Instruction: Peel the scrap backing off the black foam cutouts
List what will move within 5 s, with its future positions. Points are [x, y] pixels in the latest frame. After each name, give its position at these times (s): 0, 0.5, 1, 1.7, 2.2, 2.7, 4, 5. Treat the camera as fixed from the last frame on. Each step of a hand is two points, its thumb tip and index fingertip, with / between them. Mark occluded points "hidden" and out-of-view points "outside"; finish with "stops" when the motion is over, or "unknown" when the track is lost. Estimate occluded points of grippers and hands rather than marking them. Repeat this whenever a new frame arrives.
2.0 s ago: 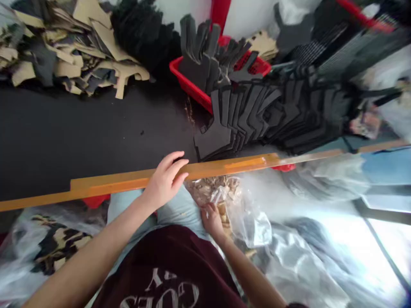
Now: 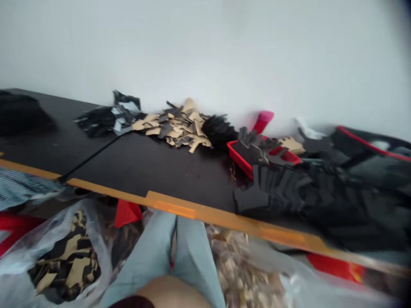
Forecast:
stack of black fabric cutouts: [217, 129] [217, 129] [217, 129] [217, 129] [217, 129] [217, 129] [217, 129] [210, 121]

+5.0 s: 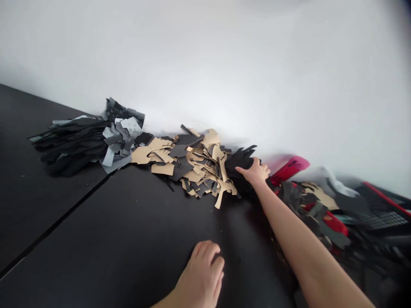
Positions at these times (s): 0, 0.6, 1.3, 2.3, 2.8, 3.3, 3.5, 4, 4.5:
stack of black fabric cutouts: [241, 163] [239, 156] [277, 153] [160, 197] [154, 194] [159, 199] stops
single black fabric cutout: hidden hidden hidden hidden hidden [222, 261] [251, 299] [255, 307] [255, 307]
dark gray foam cutout: [297, 215] [297, 215] [297, 215] [297, 215] [297, 215] [297, 215] [297, 215] [322, 214] [236, 271]
left hand: [214, 272]/[222, 270] [218, 265]/[226, 264] [224, 265]/[226, 254] [149, 203]/[137, 194] [146, 202]/[135, 195] unknown
right hand: [237, 167]/[253, 158] [234, 165]/[249, 152] [280, 165]/[298, 151] [174, 223]/[177, 202] [172, 199]/[176, 190] [237, 240]/[232, 229] [309, 237]/[307, 224] [355, 235]/[356, 235] outside

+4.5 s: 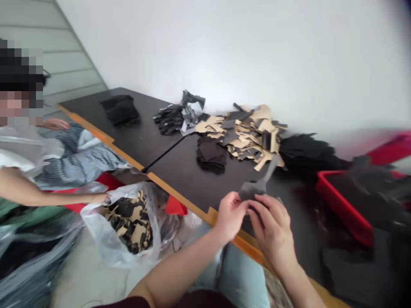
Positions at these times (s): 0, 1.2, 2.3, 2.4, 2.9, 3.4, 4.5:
dark gray foam cutout: [254, 188] [256, 202] [306, 219] [313, 225] hidden hidden outside
tan backing paper: hidden [253, 209] [273, 225] [268, 221] [268, 222] hidden outside
left hand: [252, 200]/[242, 203] [258, 214]/[257, 217] [262, 219]/[258, 217] [250, 212]/[247, 210] [261, 231]/[259, 224] unknown
right hand: [255, 210]/[255, 201] [269, 216]/[267, 216] [329, 229]/[326, 232] [348, 235]/[344, 237] unknown

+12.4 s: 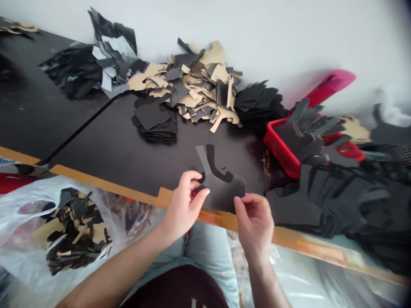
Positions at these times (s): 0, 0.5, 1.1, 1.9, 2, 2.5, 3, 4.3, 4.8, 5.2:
dark gray foam cutout: [220, 191] [224, 180] [223, 181] [222, 179] [221, 179] [222, 179] [221, 180] [219, 183] [220, 183] [216, 183]
left hand: [207, 190]/[202, 179] [211, 175]/[217, 166] [207, 177]/[217, 172] [208, 173]/[216, 171] [208, 174]/[216, 171] [208, 174]/[217, 171] [208, 173]/[216, 171] [209, 176]/[213, 172] [207, 176]/[213, 166] [204, 181]/[201, 173]
right hand: [239, 198]/[244, 200] [238, 188]/[237, 186] [237, 192]/[236, 185] [235, 188]/[233, 180] [235, 188]/[233, 180] [234, 188]/[231, 181] [232, 187]/[229, 182] [229, 187]/[227, 183] [226, 189]/[230, 181] [228, 190]/[231, 178]

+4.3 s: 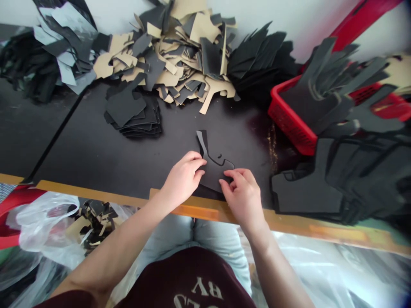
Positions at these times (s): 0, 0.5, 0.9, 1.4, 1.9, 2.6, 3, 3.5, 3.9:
dark gray foam cutout: [214, 175] [215, 174] [211, 175] [212, 171] [210, 167] [211, 160] [211, 155] stops
left hand: [202, 169]/[207, 163] [200, 169]/[206, 156] [197, 174]/[192, 166] [196, 176]/[194, 168] [191, 165]/[195, 161] [197, 162]/[195, 147] [199, 162]/[198, 143] [202, 170]/[199, 143] [193, 158]/[201, 159]
right hand: [225, 178]/[224, 173] [224, 180]/[228, 170] [225, 181]/[228, 167] [201, 137]/[195, 130] [208, 131]/[216, 125] [220, 146]/[227, 126] [221, 180]/[211, 178] [233, 166]/[227, 167] [230, 172]/[224, 173]

